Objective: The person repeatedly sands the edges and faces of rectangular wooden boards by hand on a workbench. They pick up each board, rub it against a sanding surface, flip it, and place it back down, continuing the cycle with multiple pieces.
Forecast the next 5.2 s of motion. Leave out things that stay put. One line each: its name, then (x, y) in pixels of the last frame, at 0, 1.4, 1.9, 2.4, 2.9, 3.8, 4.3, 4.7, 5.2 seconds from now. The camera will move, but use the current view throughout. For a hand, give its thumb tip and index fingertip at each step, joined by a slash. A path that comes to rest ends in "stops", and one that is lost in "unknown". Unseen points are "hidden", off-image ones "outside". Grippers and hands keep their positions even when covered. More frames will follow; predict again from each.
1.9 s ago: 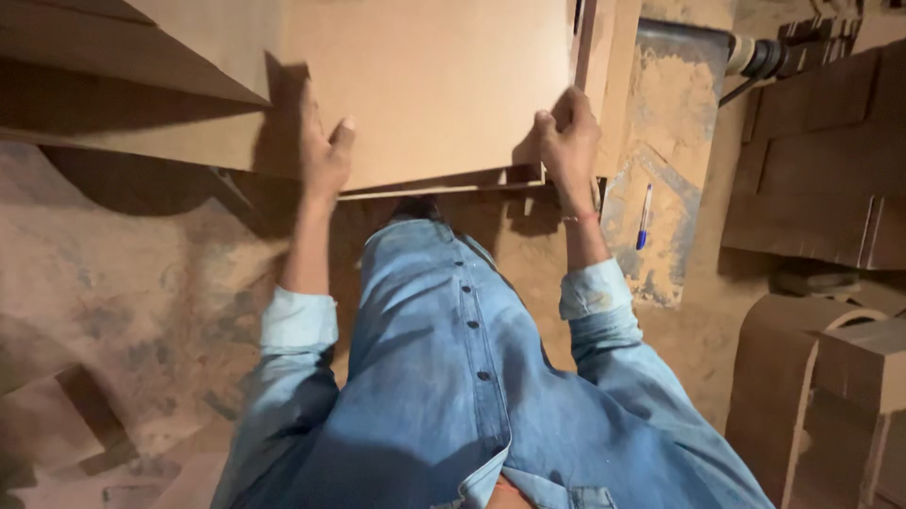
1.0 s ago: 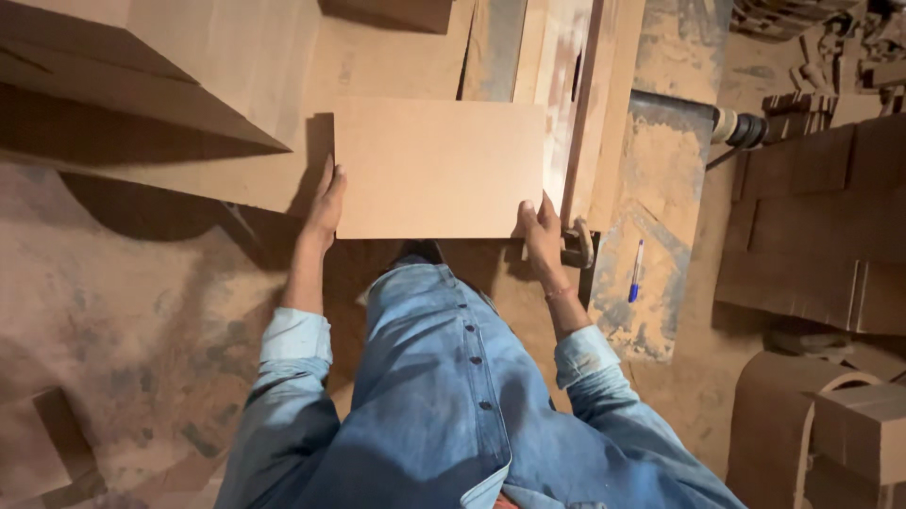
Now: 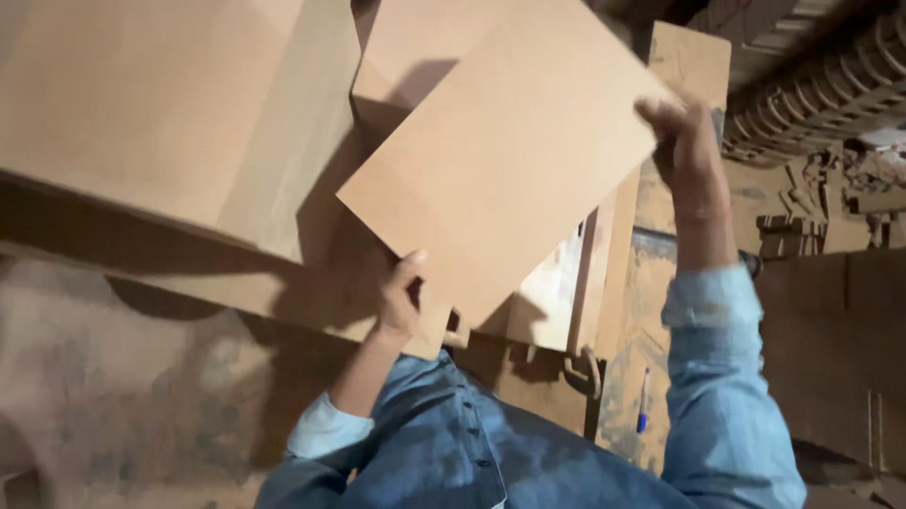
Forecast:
rectangular wooden box: (503, 156) (425, 80) (425, 80) (425, 80) (425, 80) hidden hidden hidden hidden
rectangular wooden box: (142, 99) (142, 99) (142, 99) (230, 129) (200, 204) (428, 334) (582, 336) (633, 309) (639, 244)
left hand: (418, 257)/(429, 237) (406, 304)/(393, 295) (369, 310)/(363, 300) (209, 253)/(200, 239) (228, 342)/(192, 307) (388, 355)/(383, 312) (522, 352)/(522, 315) (581, 334)/(568, 302) (583, 283)/(572, 256)
right hand: (672, 110)/(642, 97) (486, 246)/(481, 231) unknown

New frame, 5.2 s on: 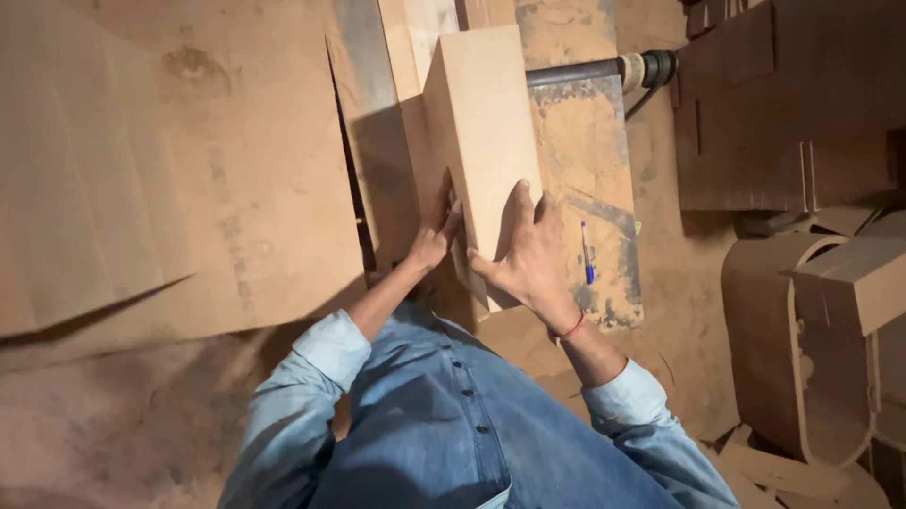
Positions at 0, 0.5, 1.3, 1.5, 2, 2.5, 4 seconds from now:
rectangular wooden box: (484, 156) outside (465, 40) (502, 136) (550, 241) (555, 186) outside
left hand: (459, 203)/(445, 169) (423, 32)/(412, 9) (415, 76)/(401, 24) (453, 218)/(435, 152) (495, 289)/(474, 221) (502, 260)/(479, 194) outside
right hand: (473, 255)/(530, 181) (430, 55)/outside (427, 159)/(515, 98) (441, 266)/(528, 244) (506, 344)/(601, 327) (559, 314)/(662, 238) unknown

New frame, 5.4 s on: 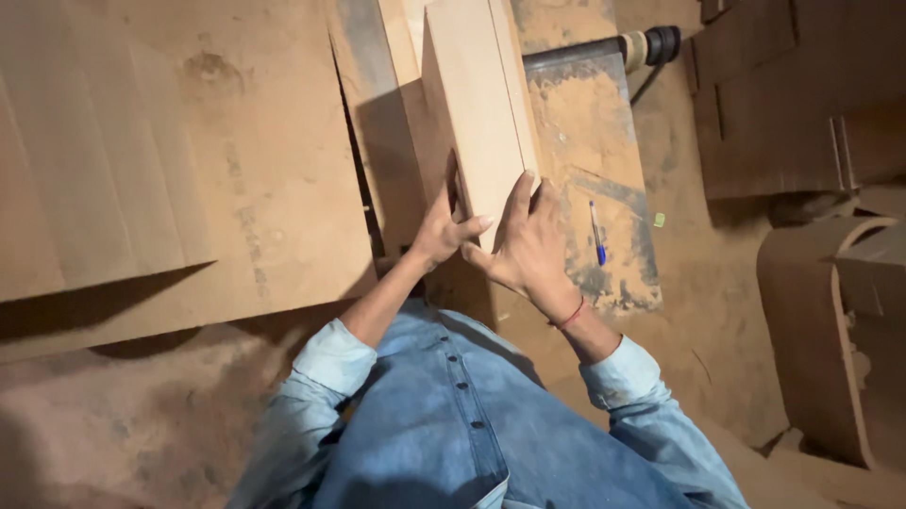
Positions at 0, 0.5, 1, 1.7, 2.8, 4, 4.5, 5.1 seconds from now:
rectangular wooden box: (478, 120) outside outside (465, 74) (497, 148) (454, 11) (489, 153) (379, 338)
left hand: (487, 218)/(450, 145) (424, 48)/outside outside (455, 192)/(414, 110) (486, 255)/(453, 180) (435, 87)/outside (453, 234)/(442, 169) (340, 392)/(307, 346)
right hand: (464, 246)/(530, 172) (399, 76)/outside outside (434, 227)/(500, 186) (477, 237)/(553, 126) unknown

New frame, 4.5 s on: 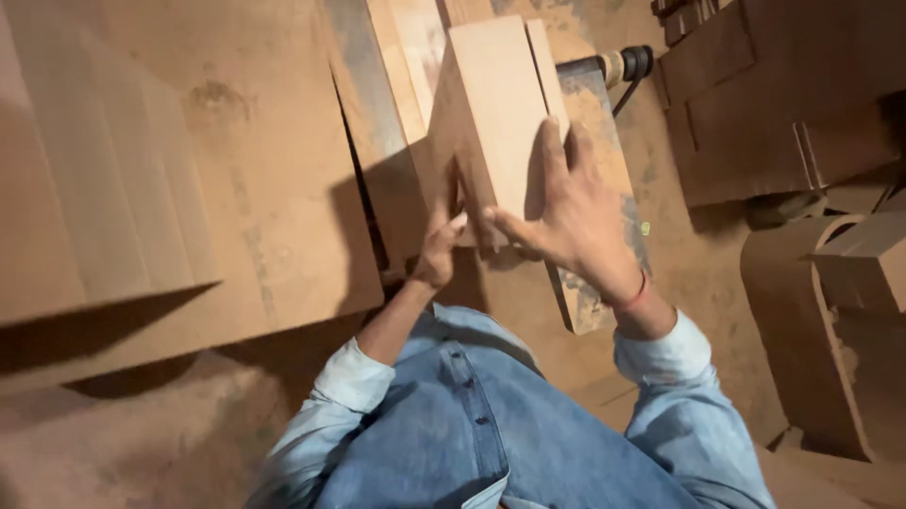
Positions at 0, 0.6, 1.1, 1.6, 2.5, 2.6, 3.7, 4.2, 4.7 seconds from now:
rectangular wooden box: (498, 134) (403, 361) (353, 352) (265, 231) (242, 190) (245, 188) (252, 193) (215, 61) (167, 46)
rectangular wooden box: (35, 191) (35, 191) (35, 191) (35, 191) (35, 191) (35, 191) (35, 191) (35, 191) outside
left hand: (466, 216)/(450, 157) (361, 377)/(323, 336) (308, 388)/(286, 366) (284, 315)/(305, 288) (223, 250)/(187, 243) (223, 250)/(188, 242) (225, 290)/(218, 274) (193, 153)/(181, 139) (193, 347)/(137, 361)
right hand: (491, 217)/(559, 118) (394, 446)/(378, 381) (423, 307)/(448, 276) (293, 153)/(288, 96) (311, 241)/(324, 209) (314, 238)/(330, 206) (349, 249)/(344, 239) (313, 111)/(315, 118) outside

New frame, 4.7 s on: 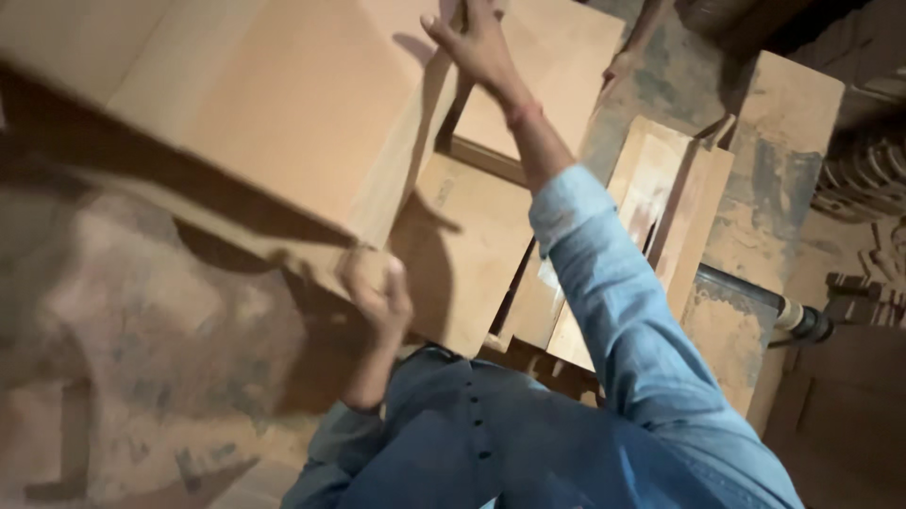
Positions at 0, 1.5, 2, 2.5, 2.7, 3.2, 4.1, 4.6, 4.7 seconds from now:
rectangular wooden box: (297, 110) (598, 341) (635, 337) (646, 269) (654, 227) (672, 187) (647, 350) (664, 355) (665, 354)
left hand: (398, 260)/(365, 240) (579, 403)/(578, 353) (619, 398)/(614, 344) (635, 299)/(632, 261) (645, 233)/(640, 204) (671, 148)/(664, 139) (625, 388)/(625, 343) (622, 395)/(628, 350) (622, 396)/(630, 347)
right hand: (427, 22)/outside (609, 474)/(692, 431) (628, 445)/(713, 414) (658, 318)/(742, 299) (673, 250)/(742, 232) (707, 147)/(766, 131) (591, 436)/(650, 434) (681, 465)/(704, 436) (744, 501)/(761, 450)

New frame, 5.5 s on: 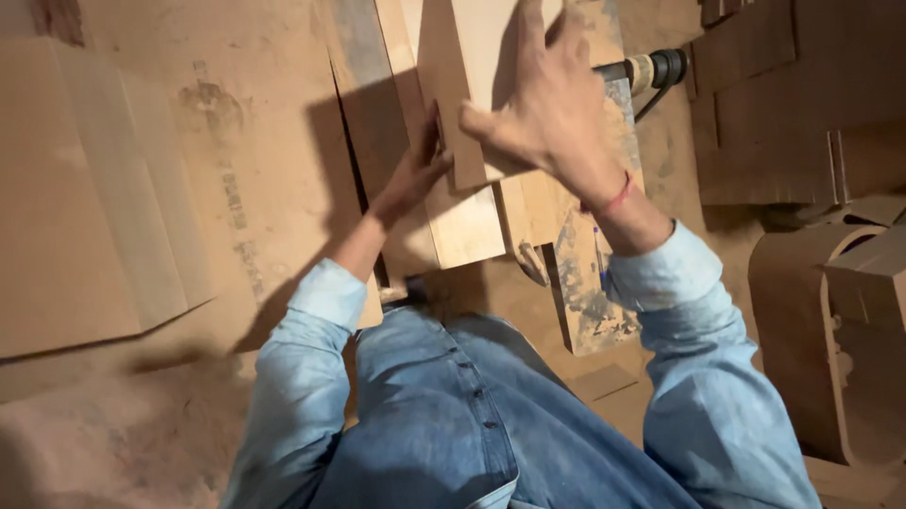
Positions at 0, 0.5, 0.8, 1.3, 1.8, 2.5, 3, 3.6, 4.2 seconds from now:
rectangular wooden box: (481, 78) outside outside (490, 191) (533, 244) (501, 176) (457, 32) outside (462, 101)
left hand: (456, 157)/(435, 97) (434, 34)/outside outside (447, 212)/(454, 165) (532, 312)/(494, 231) (502, 246)/(459, 164) (444, 49)/outside outside (459, 198)/(415, 90)
right hand: (468, 112)/outside outside unknown

